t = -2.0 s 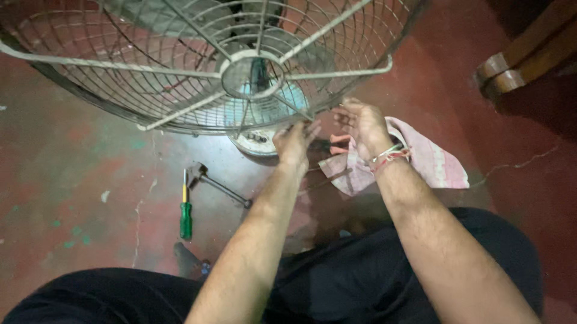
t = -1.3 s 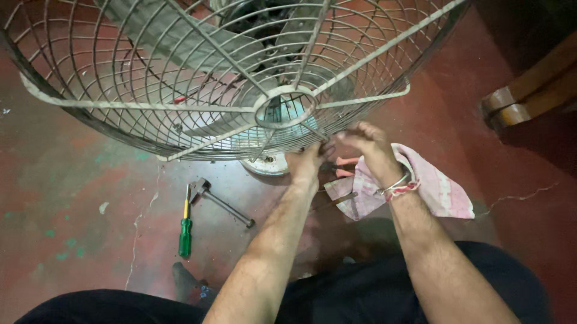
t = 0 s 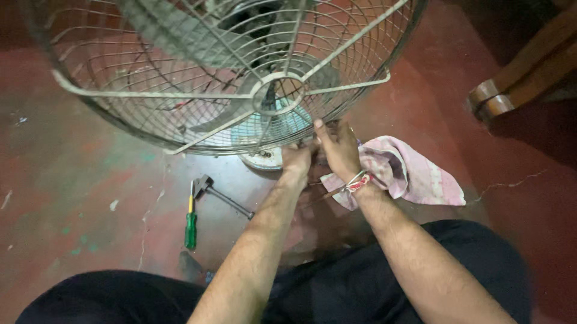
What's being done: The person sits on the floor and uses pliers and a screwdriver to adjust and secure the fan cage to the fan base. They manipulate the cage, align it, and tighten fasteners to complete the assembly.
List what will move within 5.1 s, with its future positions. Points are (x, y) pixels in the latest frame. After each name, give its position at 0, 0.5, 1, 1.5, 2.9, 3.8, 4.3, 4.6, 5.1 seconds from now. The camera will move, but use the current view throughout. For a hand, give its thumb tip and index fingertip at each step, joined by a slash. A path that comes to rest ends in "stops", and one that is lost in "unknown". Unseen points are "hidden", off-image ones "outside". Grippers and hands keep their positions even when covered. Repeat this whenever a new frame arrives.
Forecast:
table fan with wire cage: (278, 93) (290, 80) (277, 73) (286, 64) (204, 76) (205, 76) (198, 88) (202, 85) (204, 66)
left hand: (317, 140)/(313, 133) (242, 160)/(244, 159) (173, 152)/(179, 147) (190, 139)/(192, 137) (145, 153)/(146, 148) (150, 144)/(155, 140) (133, 156)/(135, 157) (138, 155)/(137, 154) (142, 152)/(146, 154)
right hand: (317, 122)/(326, 127) (299, 156)/(310, 150) (192, 185)/(195, 177) (67, 179)/(53, 172) (112, 141)/(116, 132) (89, 136)/(92, 121) (92, 137)/(94, 123) (92, 136)/(95, 123) (88, 136)/(89, 125)

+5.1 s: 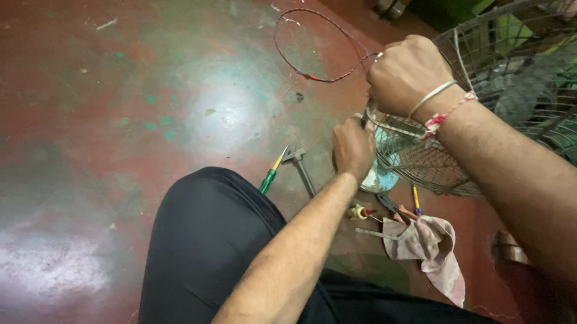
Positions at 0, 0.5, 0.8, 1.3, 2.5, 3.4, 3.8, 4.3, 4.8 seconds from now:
table fan with wire cage: (505, 121) (516, 162) (507, 155) (436, 127) (463, 143) (473, 151) (475, 144) (496, 155) (508, 154)
left hand: (370, 125)/(365, 126) (376, 105)/(373, 89) (408, 125)/(411, 117) (427, 206)/(427, 198) (433, 205)/(433, 197) (427, 202)/(421, 198) (432, 207)/(435, 195) (440, 216)/(452, 206) (425, 213)/(426, 204)
right hand: (376, 92)/(391, 88) (458, 145)/(464, 137) (500, 221)/(505, 218) (438, 202)/(440, 192) (443, 199)/(442, 195) (443, 202)/(443, 204) (431, 204)/(435, 199) (436, 209)/(438, 201) (422, 209)/(422, 206)

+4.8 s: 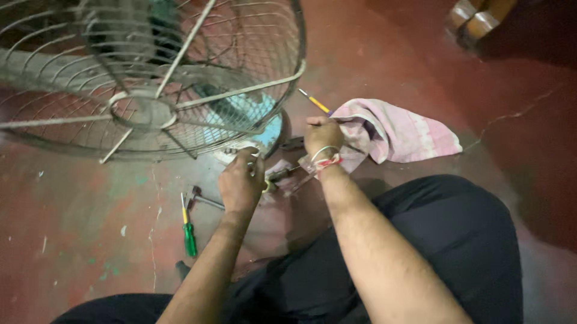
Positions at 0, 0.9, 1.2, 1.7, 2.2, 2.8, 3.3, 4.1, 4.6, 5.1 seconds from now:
table fan with wire cage: (142, 110) (142, 110) (142, 110) (142, 110) (142, 110) (132, 114) stops
small metal hammer: (207, 201) (207, 201) (213, 203) (204, 209) (312, 135) (287, 130) (298, 127) (307, 127) (286, 126) (291, 125)
pink cloth: (388, 133) (415, 131) stops
purple-handled screwdriver: (318, 104) (318, 104) (323, 116) (333, 112) stops
left hand: (262, 158)/(255, 150) (202, 184)/(192, 189) (211, 197)/(209, 206) (211, 200)/(207, 210) (246, 169)/(228, 145) (238, 158)/(215, 141) (234, 159)/(215, 140) (228, 161)/(214, 139) (237, 159)/(225, 141) (246, 141)/(254, 120)
right hand: (311, 124)/(309, 122) (349, 132)/(354, 124) (291, 126)/(299, 124) (200, 196)/(208, 207) (308, 140)/(299, 139) (287, 134)/(275, 134) (298, 132)/(287, 131) (306, 128)/(297, 135) (291, 130)/(278, 131) (295, 132)/(284, 131)

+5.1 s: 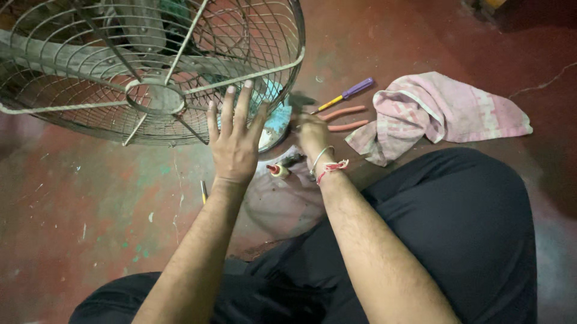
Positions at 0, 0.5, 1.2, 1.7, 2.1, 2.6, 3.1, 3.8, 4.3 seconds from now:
small metal hammer: (302, 110) (296, 112) (310, 113) (297, 112) (302, 109) (316, 114) (296, 111) (291, 118) (311, 118)
left hand: (258, 122)/(265, 101) (257, 121)/(264, 101) (254, 123)/(264, 103) (254, 122)/(263, 99) (252, 123)/(264, 101) (253, 122)/(263, 99) (252, 123)/(263, 99) (252, 124)/(264, 99) (247, 126)/(258, 101)
right hand: (306, 117)/(295, 117) (299, 119)/(289, 121) (309, 119)/(302, 120) (302, 116)/(294, 117) (307, 112)/(301, 121) (314, 118)/(304, 121) (300, 117)/(288, 118) (294, 123)/(284, 129) (309, 121)/(300, 128)

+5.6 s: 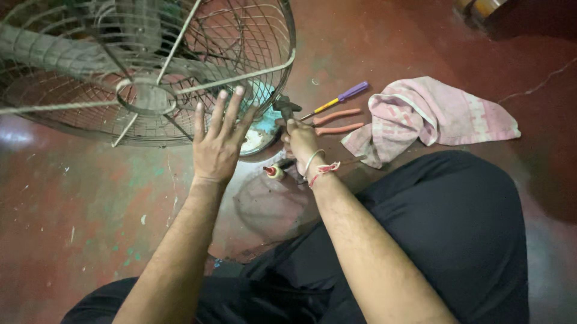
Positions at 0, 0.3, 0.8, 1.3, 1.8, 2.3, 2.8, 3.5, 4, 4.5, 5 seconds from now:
small metal hammer: (288, 115) (284, 116) (299, 117) (283, 148) (242, 177) (246, 176) (261, 191) stops
green-handled screwdriver: hidden hidden hidden (203, 213) (203, 213) (203, 213) (203, 213) (203, 213) (203, 213) (196, 193) (192, 184)
small oil bottle with red nozzle: (273, 172) (273, 172) (273, 172) (273, 172) (273, 172) (273, 172) (284, 179) (308, 177) (277, 150) (210, 176) (186, 159)
left hand: (243, 128)/(255, 104) (242, 128)/(253, 103) (238, 134)/(253, 107) (195, 168)/(198, 154) (204, 175)/(197, 159) (202, 159)/(196, 152) (185, 151)/(149, 141) (183, 144)/(158, 135) (226, 177)/(215, 167) (197, 197)/(198, 197) (197, 187)/(197, 185)
right hand: (291, 123)/(279, 125) (286, 123)/(276, 128) (301, 120)/(291, 124) (282, 151)/(287, 156) (241, 185)/(245, 183) (240, 187)/(244, 180) (270, 157)/(278, 153) (316, 183)/(315, 168) (273, 156)/(275, 143) (203, 180)/(209, 172) (183, 169)/(183, 159)

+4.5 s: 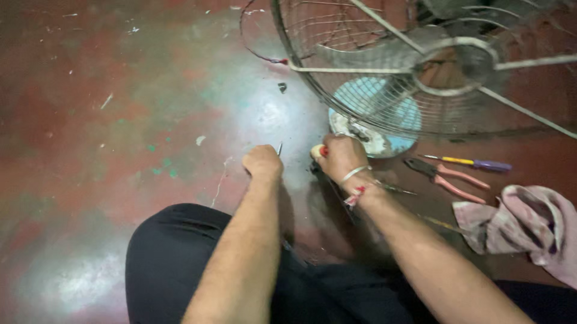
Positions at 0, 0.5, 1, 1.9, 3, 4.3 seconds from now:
small metal hammer: (341, 198) (341, 198) (341, 198) (309, 121) (258, 110) (274, 98)
green-handled screwdriver: (279, 155) (275, 142) (271, 128) (281, 119) (276, 113) (284, 108)
small oil bottle with red nozzle: (320, 152) (293, 116) (294, 123) stops
left hand: (271, 157)/(268, 157) (272, 147)/(271, 144) (269, 135)/(263, 132) (275, 130)/(275, 128) (268, 122)/(255, 127) (285, 122)/(272, 112)
right hand: (317, 154)/(328, 150) (287, 125)/(294, 116) (291, 134)/(299, 116) (303, 135)/(313, 130) (258, 132)/(264, 129) (297, 124)/(314, 108)

